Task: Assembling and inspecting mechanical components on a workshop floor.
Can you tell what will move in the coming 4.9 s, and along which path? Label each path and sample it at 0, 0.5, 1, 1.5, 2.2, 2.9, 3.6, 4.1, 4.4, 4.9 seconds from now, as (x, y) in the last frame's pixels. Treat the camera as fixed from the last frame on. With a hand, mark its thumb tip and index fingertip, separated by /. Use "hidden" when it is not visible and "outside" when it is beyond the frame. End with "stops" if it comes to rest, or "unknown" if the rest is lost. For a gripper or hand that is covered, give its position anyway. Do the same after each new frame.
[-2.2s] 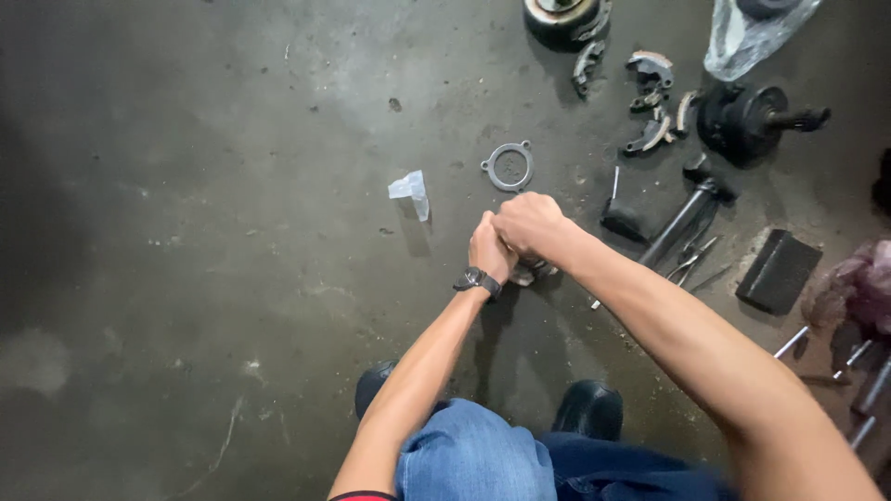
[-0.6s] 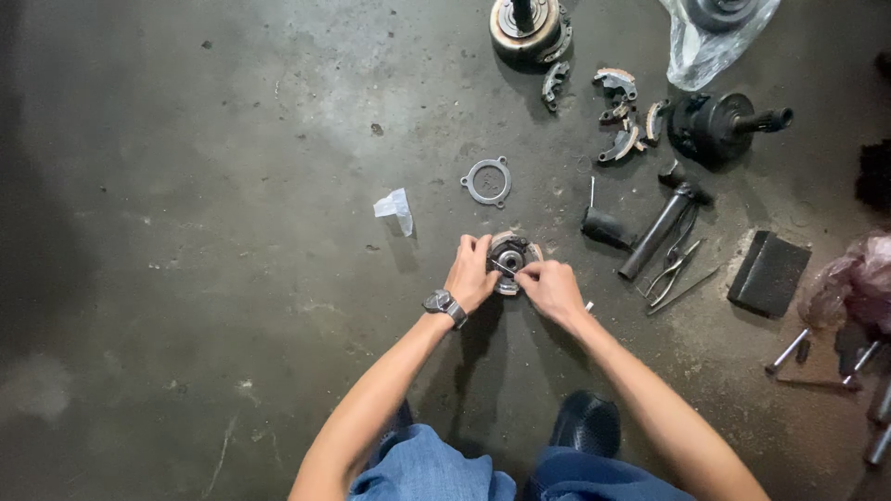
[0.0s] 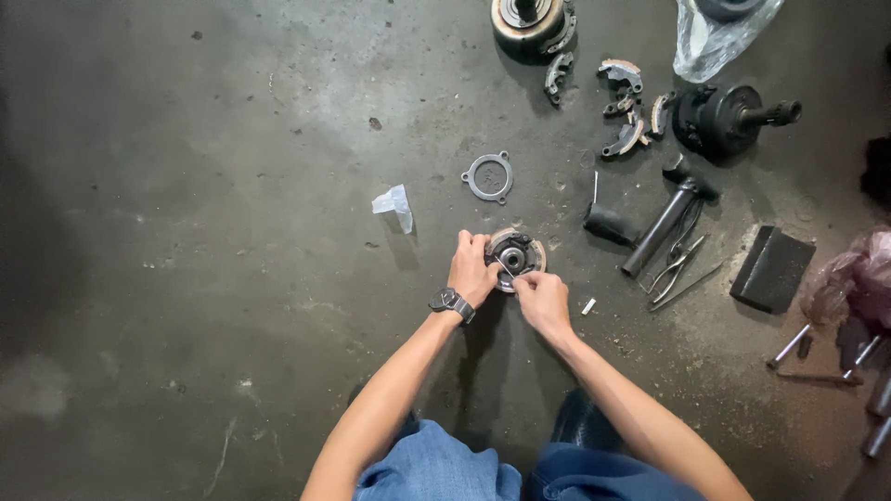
round clutch shoe assembly: (514, 259) (513, 262) (512, 286) (514, 268) (512, 259) (514, 259) (512, 261) (509, 265) (514, 261) (516, 259)
thin metal hook tool: (507, 270) (510, 270) (539, 260) (571, 248) (521, 256) (514, 265) (518, 263) (522, 263) stops
left hand: (498, 264)/(488, 240) (497, 264)/(487, 248) (485, 255)/(485, 256) (495, 290)/(534, 238) (500, 286)/(488, 263) (500, 269)/(487, 238) (496, 270)/(486, 240) (499, 269)/(487, 245) (501, 269)/(485, 248) (501, 270)/(487, 239)
right hand: (517, 281)/(518, 281) (520, 271)/(518, 271) (503, 270)/(508, 266) (584, 250)/(590, 252) (531, 258)/(540, 261) (522, 272)/(527, 274) (531, 272)/(530, 264) (495, 242)/(501, 241) (494, 225)/(500, 220) (539, 266)/(543, 262)

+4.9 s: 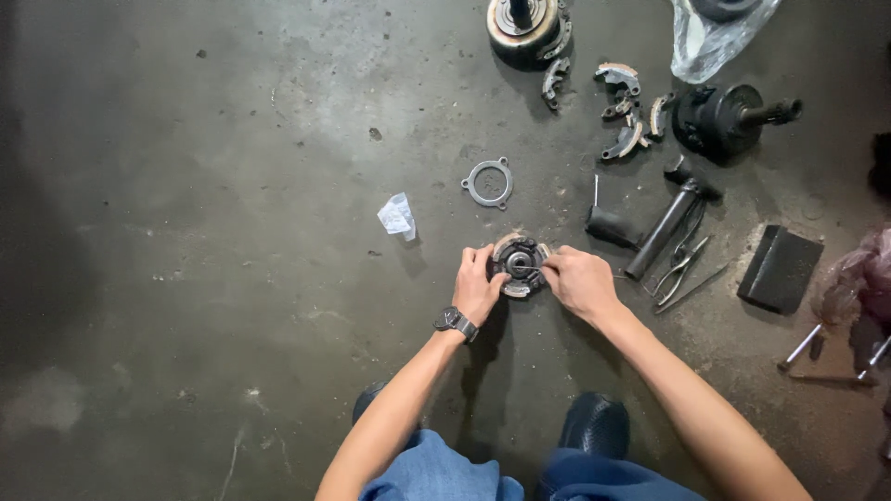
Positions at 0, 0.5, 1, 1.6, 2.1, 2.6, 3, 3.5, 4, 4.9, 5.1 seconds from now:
round clutch shoe assembly: (519, 264) (517, 271) (516, 273) (513, 281) (516, 285) (519, 293) (536, 275) (525, 254) (512, 248) (497, 253) (492, 254)
thin metal hook tool: (532, 269) (513, 279) (511, 284) (511, 277) (536, 277) (563, 276) (585, 275) (584, 295) (584, 295) hidden hidden
dark-handled pliers: (688, 232) (688, 232) (688, 232) (688, 232) (688, 232) (688, 232) (688, 232) (688, 232) (691, 235) (536, 261) (527, 266)
left hand: (505, 276)/(490, 246) (504, 280)/(489, 244) (499, 279)/(490, 256) (504, 283)/(494, 267) (508, 274)/(495, 264) (509, 269)/(491, 264) (523, 281)/(503, 239) (488, 279)/(475, 232) (518, 281)/(485, 222) (511, 283)/(490, 223) (509, 285)/(487, 225)
right hand: (542, 272)/(546, 268) (529, 291)/(528, 281) (525, 293)/(518, 284) (528, 284)/(518, 281) (504, 275)/(501, 260) (506, 269)/(508, 265) (592, 295)/(595, 284) (684, 274)/(683, 272) (679, 242)/(704, 250) (532, 249)/(530, 251) (529, 250)/(525, 247)

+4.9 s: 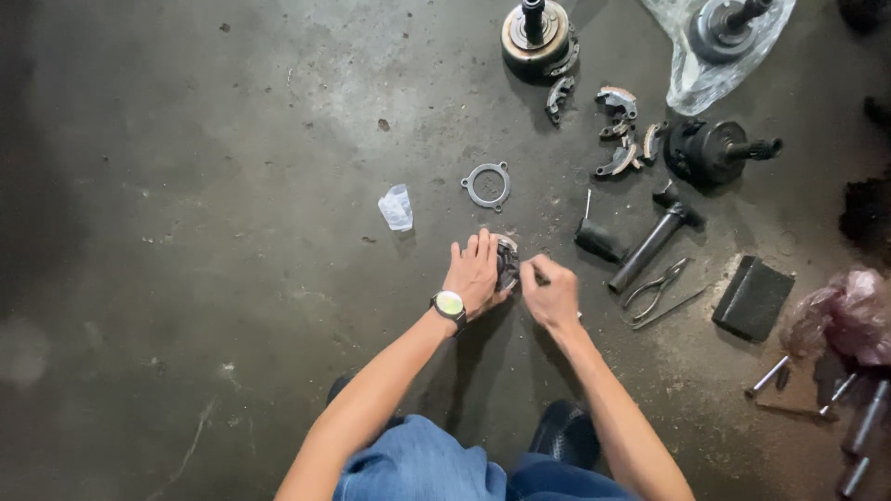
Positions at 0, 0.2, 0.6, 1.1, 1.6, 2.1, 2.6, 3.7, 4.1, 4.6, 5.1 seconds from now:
three-eared metal ring plate: (487, 185) (487, 185) (487, 185) (487, 185) (487, 185) (487, 185) (487, 185) (404, 157) (507, 250) (495, 294) (496, 274)
dark-handled pliers: (533, 274) (525, 277) (532, 279) (540, 269) (540, 277) (543, 255) (571, 259) (601, 315) stops
left hand: (506, 295)/(491, 236) (504, 298)/(488, 238) (504, 299)/(492, 239) (505, 293)/(483, 228) (506, 289)/(486, 229) (503, 287)/(484, 222) (506, 283)/(481, 220) (397, 155)/(398, 146) (494, 272)/(497, 261) (476, 286)/(479, 280) (476, 269)/(474, 273)
right hand: (529, 263)/(528, 265) (527, 263)/(524, 259) (527, 264)/(526, 267) (537, 258)/(533, 251) (528, 257)/(525, 251) (542, 245)/(539, 239) (557, 253)/(558, 269) (525, 297)/(529, 288) (539, 264)/(521, 267) (524, 290)/(515, 287) (524, 272)/(520, 269)

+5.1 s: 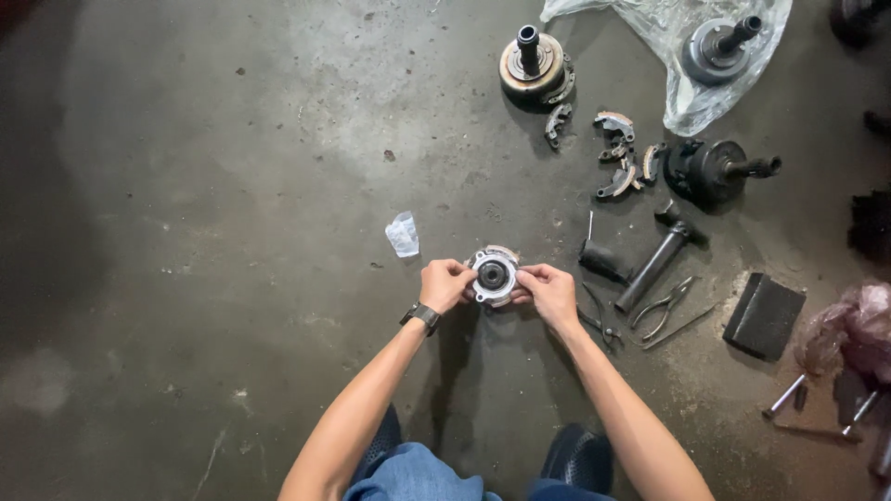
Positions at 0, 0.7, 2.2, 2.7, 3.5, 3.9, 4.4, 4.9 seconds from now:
dark-handled pliers: (599, 320) (599, 320) (599, 320) (599, 320) (593, 297) (528, 279) (531, 277) (514, 292)
left hand: (473, 270)/(471, 275) (473, 271)/(462, 282) (473, 254)/(469, 251) (475, 252)/(469, 249) (473, 269)/(464, 255) stops
right hand: (520, 272)/(517, 271) (522, 280)/(524, 280) (518, 280)/(515, 282) (521, 277)/(518, 281) (591, 294)/(584, 293) (522, 277)/(522, 271) (524, 274)/(522, 267) (504, 286)/(499, 279)

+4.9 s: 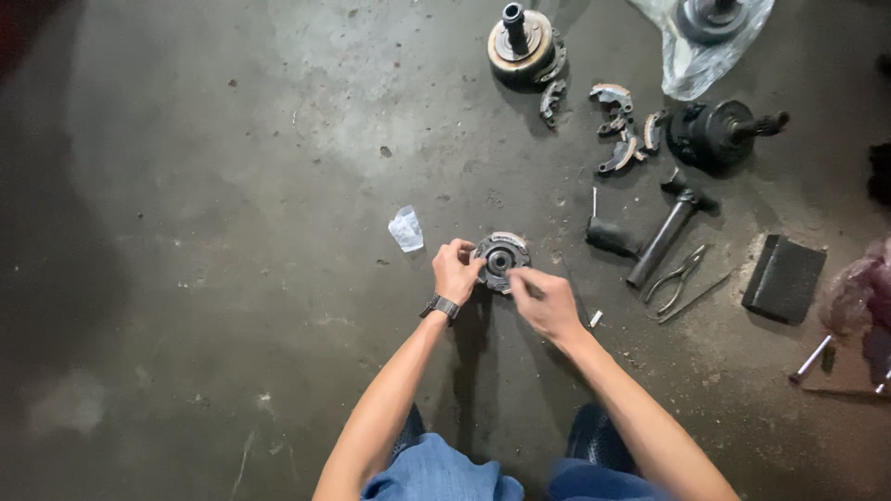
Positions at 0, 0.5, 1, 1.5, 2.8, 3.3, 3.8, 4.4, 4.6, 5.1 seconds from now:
dark-handled pliers: (526, 285) (576, 236) (572, 252) stops
thin wire snap ring: hidden hidden outside outside (541, 217) (495, 279) (501, 277) (502, 275) (501, 270) (503, 268)
left hand: (481, 260)/(471, 248) (470, 230)/(466, 216) (461, 138)/(474, 94) (470, 129)/(485, 83) (481, 195)/(473, 182) (480, 277)/(478, 271) (487, 280)/(466, 273) (486, 279)/(467, 272) (485, 276)/(465, 269) (480, 267)/(470, 264)
right hand: (514, 281)/(508, 274) (563, 249)/(583, 252) (676, 95)/(676, 90) outside (569, 218)/(562, 206) (517, 272)/(516, 269) (524, 275)/(533, 263) (526, 275)/(533, 263) (524, 272)/(530, 262) (547, 263)/(546, 261)

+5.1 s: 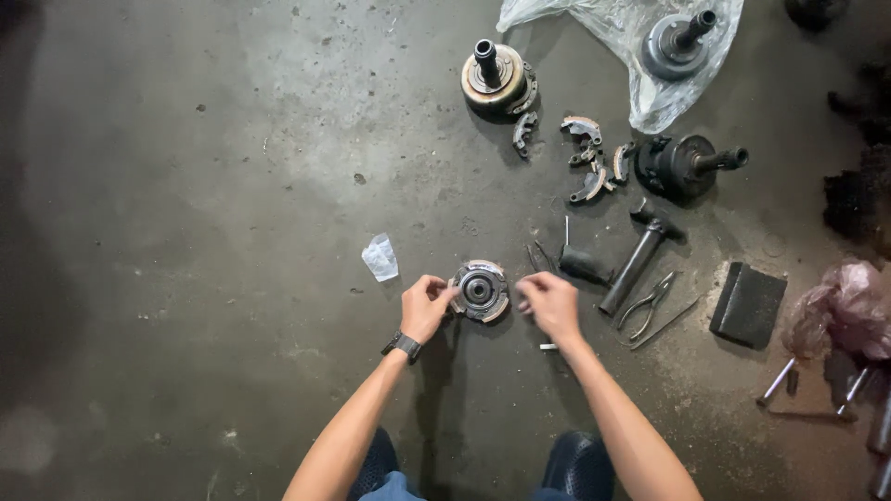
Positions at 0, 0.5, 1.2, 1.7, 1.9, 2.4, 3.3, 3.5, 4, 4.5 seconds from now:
round clutch shoe assembly: (479, 291) (479, 291) (479, 291) (479, 291) (479, 291) (488, 291) (448, 285) (483, 293) (486, 293) (486, 286)
three-eared metal ring plate: (479, 291) (479, 291) (479, 291) (479, 291) (479, 291) (490, 292) (449, 285) (486, 294) (486, 293) (486, 286)
thin wire snap ring: (479, 291) (479, 291) (479, 291) (479, 291) (479, 291) (494, 293) (451, 287) (488, 295) (488, 294) (487, 288)
small clear plastic bag: (380, 257) (380, 257) (380, 252) (386, 230) (388, 210) stops
left hand: (454, 289)/(444, 286) (418, 284)/(415, 283) (377, 256)/(340, 243) (380, 245)/(355, 227) (394, 253)/(360, 226) (505, 332)/(488, 260) (460, 310)/(440, 250) (491, 326)/(489, 262) (487, 329)/(475, 265) (485, 320)/(468, 264)
right hand: (521, 285)/(520, 282) (634, 274)/(630, 273) (541, 309)/(536, 312) (489, 352)/(491, 349) (509, 341)/(509, 339) (580, 333)/(574, 343) (538, 334)/(535, 341) (538, 338)/(535, 343) (516, 341)/(514, 346) (481, 371)/(485, 373)

